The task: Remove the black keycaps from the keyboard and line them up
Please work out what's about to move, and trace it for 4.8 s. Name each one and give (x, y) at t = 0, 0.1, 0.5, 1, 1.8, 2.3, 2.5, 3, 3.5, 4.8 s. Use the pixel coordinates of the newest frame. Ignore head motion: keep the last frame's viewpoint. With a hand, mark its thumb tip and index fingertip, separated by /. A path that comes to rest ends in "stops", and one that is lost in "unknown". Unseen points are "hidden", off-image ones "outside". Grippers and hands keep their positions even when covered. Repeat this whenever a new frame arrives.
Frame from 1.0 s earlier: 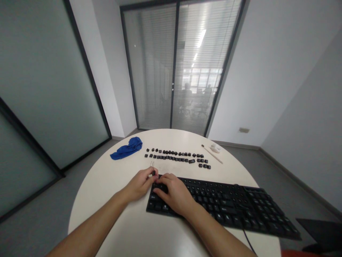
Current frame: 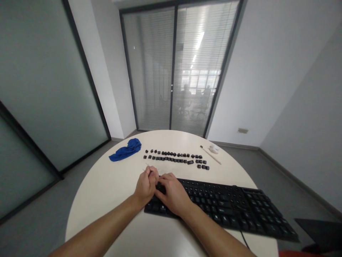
black binder clip: (151, 172) (152, 172) (149, 169) (149, 167) (133, 163) (133, 163) (134, 163) (134, 164) (135, 165) (138, 167)
wide black keycap: hidden hidden (159, 179) (161, 177) (151, 165) (142, 161) stops
left hand: (154, 170)/(155, 179) (154, 169)/(155, 178) (152, 167)/(156, 172) (152, 166)/(154, 170) (132, 156)/(136, 162) (134, 157)/(138, 164) (134, 157)/(138, 164) (136, 159)/(138, 166) (135, 160)/(139, 166) (139, 160)/(142, 168)
right hand: (155, 191)/(155, 186) (155, 190)/(155, 186) (158, 183)/(156, 178) (161, 179)/(158, 175) (153, 168)/(152, 164) (144, 162)/(145, 161) (145, 162)/(146, 160) (145, 163)/(146, 159) (145, 162)/(146, 160) (146, 156)/(146, 157)

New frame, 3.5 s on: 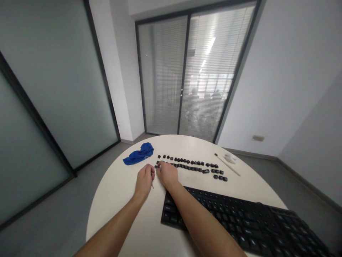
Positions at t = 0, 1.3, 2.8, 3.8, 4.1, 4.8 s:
black binder clip: (150, 171) (154, 175) (169, 177) (176, 187) stops
left hand: (151, 166)/(154, 173) (155, 167)/(157, 175) (173, 180)/(174, 184) (177, 191)/(178, 195) (177, 190)/(178, 196) (177, 192)/(180, 194)
right hand: (159, 168)/(159, 166) (161, 162)/(159, 163) (184, 202)/(179, 185) (182, 222)/(177, 191) (182, 208)/(176, 193) (182, 206)/(175, 194)

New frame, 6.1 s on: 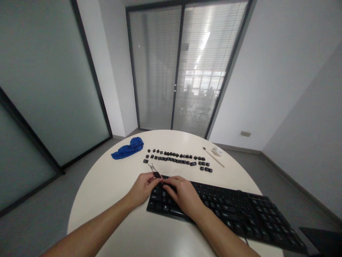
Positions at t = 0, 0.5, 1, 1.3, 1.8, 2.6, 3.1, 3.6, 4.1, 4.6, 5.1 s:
black binder clip: (157, 175) (160, 179) (159, 183) (160, 190) (160, 195) (154, 196) (151, 198) (150, 197) (153, 185) (160, 174) (165, 175)
small black keycap: hidden hidden hidden hidden (170, 182) (164, 166) (153, 161) stops
left hand: (162, 178)/(165, 182) (166, 181)/(168, 185) (163, 184)/(167, 185) (162, 189)/(170, 190) (163, 192)/(171, 193) (159, 194)/(167, 192) (157, 194)/(165, 192) (156, 194)/(164, 192) (161, 187)/(165, 187) (165, 178)/(164, 183) (168, 180)/(169, 184)
right hand: (165, 187)/(160, 183) (167, 184)/(164, 181) (169, 184)/(163, 178) (169, 183)/(165, 177) (171, 182)/(166, 178) (166, 169)/(162, 167) (155, 163)/(152, 162) (151, 161)/(150, 160) (167, 165)/(165, 165) (174, 184)/(169, 180) (174, 184)/(169, 180)

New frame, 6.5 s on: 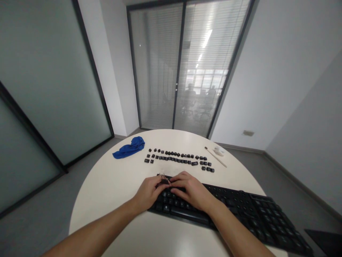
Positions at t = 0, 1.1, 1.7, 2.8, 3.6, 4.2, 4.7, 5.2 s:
black binder clip: (165, 181) (162, 185) (165, 195) (156, 194) (153, 190) (155, 180) (165, 175) (166, 174)
small black keycap: hidden hidden (174, 181) (166, 171) (156, 161) stops
left hand: (168, 183)/(171, 187) (170, 186)/(172, 186) (166, 191)/(174, 193) (157, 194)/(166, 194) (155, 189)/(161, 189) (162, 183)/(164, 182) (169, 178)/(169, 183) (171, 178)/(170, 184)
right hand: (172, 191)/(168, 188) (175, 184)/(172, 180) (175, 183)/(174, 182) (168, 171)/(166, 171) (157, 161)/(156, 160) (175, 170)/(173, 169) (181, 186)/(177, 178) (181, 186)/(176, 178)

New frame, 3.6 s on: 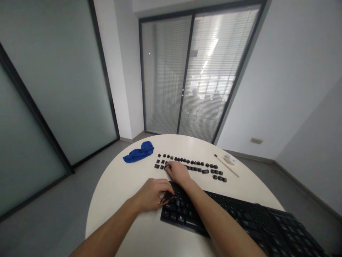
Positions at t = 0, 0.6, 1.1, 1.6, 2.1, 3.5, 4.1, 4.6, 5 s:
black binder clip: (167, 198) (169, 188) (177, 183) (178, 182) (188, 191) (177, 186) (179, 197) (178, 198) (172, 192)
left hand: (168, 198)/(175, 198) (176, 191)/(178, 190) (182, 187)/(181, 191) (184, 186)/(183, 192) (190, 196)/(188, 200) (184, 190)/(186, 189) (187, 200)/(191, 197) (185, 200)/(190, 198) (182, 196)/(187, 195)
right hand: (167, 168)/(166, 166) (187, 178)/(184, 177) (194, 195)/(189, 187) (194, 195)/(189, 187) (194, 196)/(189, 187) (192, 199)/(187, 191) (194, 198)/(187, 191) (194, 194)/(188, 190) (193, 193)/(187, 187)

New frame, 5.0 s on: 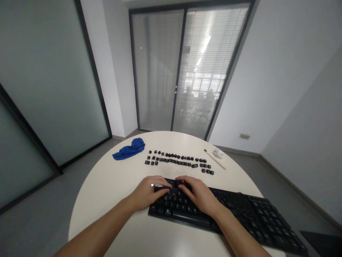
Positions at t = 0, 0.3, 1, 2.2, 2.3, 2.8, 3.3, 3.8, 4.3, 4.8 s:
black binder clip: (160, 186) (157, 186) (156, 186) (157, 181) (159, 178) (159, 175) (161, 177) (162, 180) (161, 182) (162, 183)
black keyboard: (221, 211) (221, 211) (221, 211) (220, 212) (216, 211) (201, 206) (201, 206) (201, 206) (204, 207) (206, 207)
small black keycap: (178, 183) (175, 178) (161, 163) stops
left hand: (169, 189)/(174, 188) (167, 190)/(171, 189) (165, 190)/(170, 188) (164, 184)/(166, 184) (164, 183)/(164, 183) (162, 179)/(162, 181) (162, 179)/(161, 184) (164, 183)/(160, 188) (164, 185)/(164, 188) (165, 186)/(167, 188)
right hand: (180, 185)/(176, 181) (177, 180)/(173, 176) (162, 165)/(162, 163) (190, 225)/(180, 181) (187, 222)/(177, 180) (165, 215)/(163, 180) (165, 211)/(163, 182) (165, 211)/(163, 183) (167, 206)/(165, 183) (168, 195)/(163, 190)

